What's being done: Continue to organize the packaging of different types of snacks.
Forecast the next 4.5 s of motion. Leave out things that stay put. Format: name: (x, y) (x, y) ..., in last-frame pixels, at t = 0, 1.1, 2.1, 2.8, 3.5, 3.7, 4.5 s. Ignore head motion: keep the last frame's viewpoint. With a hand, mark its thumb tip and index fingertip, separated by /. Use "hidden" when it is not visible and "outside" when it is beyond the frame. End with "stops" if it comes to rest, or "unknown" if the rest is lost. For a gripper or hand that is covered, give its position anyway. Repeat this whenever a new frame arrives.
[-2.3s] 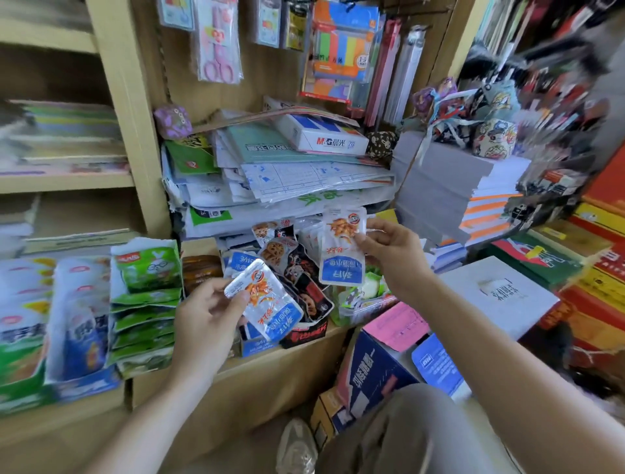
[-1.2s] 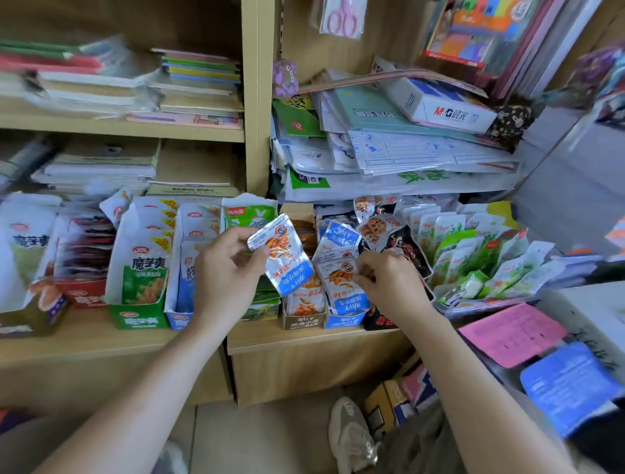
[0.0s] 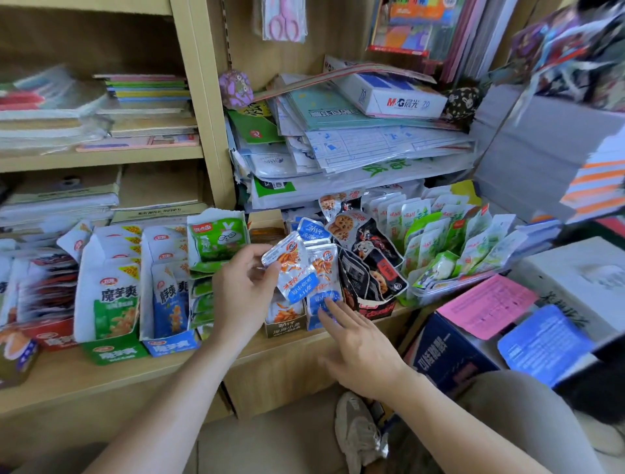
blue and white fish snack packet: (292, 268) (319, 275) (325, 278) stops
red konjac snack packet: hidden hidden hidden (462, 278) (457, 242) (455, 269) (342, 336)
left hand: (275, 264)/(273, 253) (315, 289)/(313, 266) (470, 284)/(468, 274) (449, 270)/(443, 273) (440, 214)/(431, 220) (440, 238)/(435, 242) (310, 344)/(310, 318)
right hand: (321, 354)/(318, 305) (347, 350)/(340, 314) (478, 305)/(484, 274) (481, 304)/(482, 277) (495, 304)/(494, 274) (506, 282)/(516, 255) (343, 342)/(328, 341)

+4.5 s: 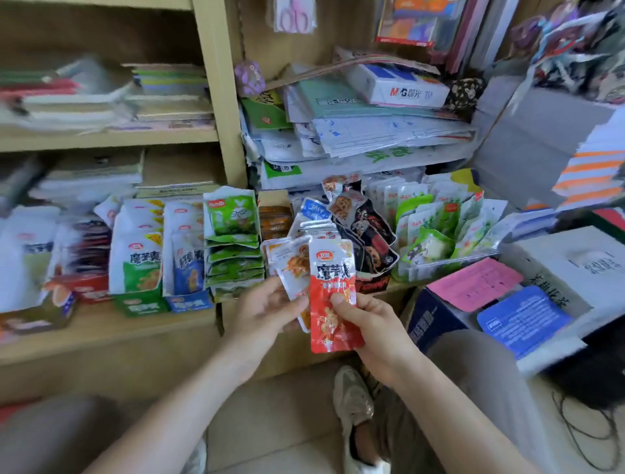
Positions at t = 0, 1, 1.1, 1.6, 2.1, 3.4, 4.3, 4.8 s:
red konjac snack packet: (334, 295) (330, 292) (347, 293) (341, 295) (267, 291) (44, 262) (92, 259) (92, 259)
orange and white fish snack packet: (293, 274) (248, 263) (269, 255) (292, 256) stops
left hand: (306, 300)/(307, 279) (243, 271)/(247, 268) (263, 265)/(264, 264) (286, 266)/(278, 252) (261, 276)/(260, 262) (70, 335)/(60, 324) (329, 304)/(331, 288) (449, 248)/(445, 218)
right hand: (333, 299)/(322, 300) (338, 295)/(335, 287) (353, 298)/(350, 289) (348, 300)/(350, 285) (287, 297)/(286, 284) (103, 281)/(89, 266) (415, 274)/(412, 256) (471, 246)/(477, 204)

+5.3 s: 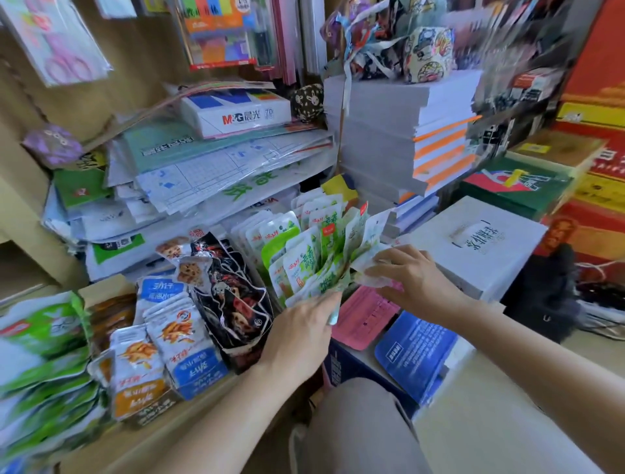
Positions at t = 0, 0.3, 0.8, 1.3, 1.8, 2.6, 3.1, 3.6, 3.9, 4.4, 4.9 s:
bunch of green and white snack packets: (352, 252) (351, 244) (359, 251) (353, 256) (340, 246) (327, 250) stops
black snack packet: (236, 305) (236, 305) (236, 305) (236, 305) (236, 305) (236, 305) (228, 306) (188, 304) (184, 301) (210, 296) (196, 309)
left hand: (324, 316)/(341, 289) (320, 265)/(326, 234) (364, 274)/(377, 263) (331, 278)/(331, 262) (304, 253)/(300, 243) (282, 317)/(289, 288) (208, 384)/(207, 334) (157, 455)/(156, 387) (151, 465)/(149, 400) (113, 419)/(99, 365) outside/(45, 442)
right hand: (377, 291)/(367, 272) (368, 305)/(359, 271) (389, 287)/(377, 233) (368, 277)/(365, 265) (373, 229)/(396, 245) (343, 299)/(344, 261) (229, 335)/(226, 289) (209, 331)/(189, 306) (181, 350)/(169, 323) (187, 343)/(195, 297) (115, 400)/(91, 373)

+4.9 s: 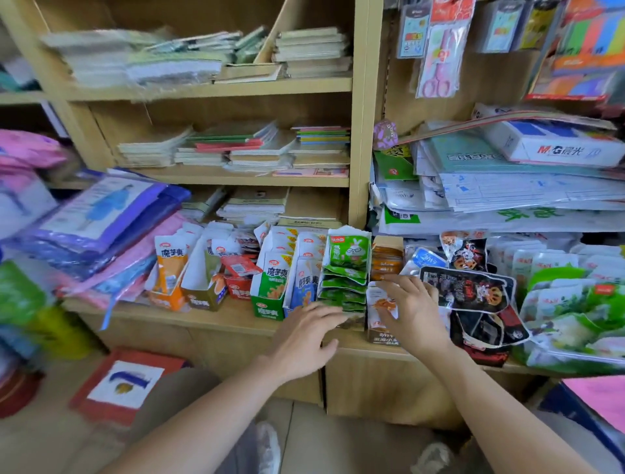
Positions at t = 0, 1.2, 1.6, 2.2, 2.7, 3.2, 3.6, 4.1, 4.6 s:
orange konjac snack packet: (170, 262) (170, 262) (170, 262) (171, 274) (173, 274) (198, 239) (205, 246) (216, 241) (212, 239)
orange konjac snack packet: hidden hidden hidden hidden hidden (168, 278) (174, 278) (173, 278) (163, 246)
orange snack display box: (166, 293) (157, 289) (154, 296) (154, 301) (163, 302) stops
left hand: (339, 335)/(349, 310) (172, 304)/(170, 301) (172, 304)/(144, 278) (171, 307)/(158, 277) (168, 287)/(160, 275) (160, 271)/(158, 257) (180, 275)/(186, 239) (180, 259)/(180, 244) (149, 223)/(147, 222)
right hand: (382, 313)/(379, 288) (214, 288)/(210, 263) (202, 277)/(203, 255) (178, 254)/(177, 239) (176, 251)/(181, 245) (200, 225)/(199, 215) (213, 226)/(213, 213) (229, 218)/(225, 211) (226, 216)/(224, 212)

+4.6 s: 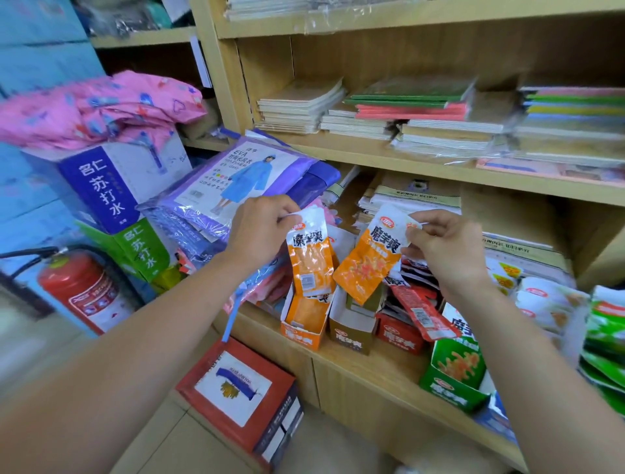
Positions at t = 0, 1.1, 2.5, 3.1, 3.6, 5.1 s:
orange konjac snack packet: (375, 254) (310, 292) (300, 290) (299, 298) (299, 306) (306, 288)
orange snack display box: (303, 328) (303, 328) (293, 328) (286, 344) (287, 349) (288, 336)
left hand: (298, 216)/(296, 215) (308, 246)/(313, 245) (317, 336)/(283, 299) (310, 349)/(270, 305) (308, 348)/(280, 290) (315, 334)/(282, 290)
right hand: (411, 228)/(409, 221) (323, 275)/(329, 255) (303, 288)/(304, 252) (308, 289)/(308, 236) (301, 293)/(304, 254) (319, 267)/(316, 223)

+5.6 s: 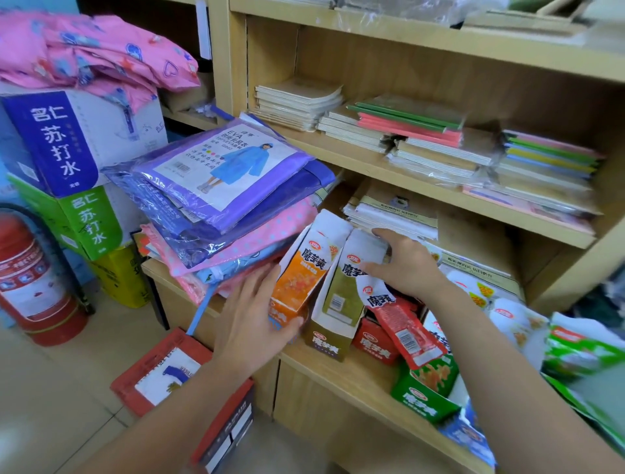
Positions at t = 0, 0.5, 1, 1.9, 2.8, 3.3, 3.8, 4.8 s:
red konjac snack packet: (400, 323) (400, 323) (400, 323) (400, 323) (400, 323) (400, 323) (474, 375) (465, 371)
orange snack display box: (283, 310) (272, 300) (272, 300) (272, 300) (277, 308) (292, 305) stops
olive brown snack display box: (344, 298) (346, 293) (342, 296) (343, 292) (339, 301) (347, 296) (366, 279) (366, 279)
left hand: (301, 317)/(278, 267) (334, 336)/(329, 336) (327, 345)/(324, 338) (326, 339)/(326, 334) (298, 313)/(285, 281) (330, 320)/(327, 291) (396, 310)/(388, 306) (369, 348)/(388, 320)
right hand: (360, 264)/(372, 230) (372, 314)/(372, 287) (360, 261)/(372, 231) (351, 272)/(363, 227) (328, 235)/(328, 215) (407, 292)/(392, 266) (452, 339)/(451, 333) (424, 312)/(425, 310)

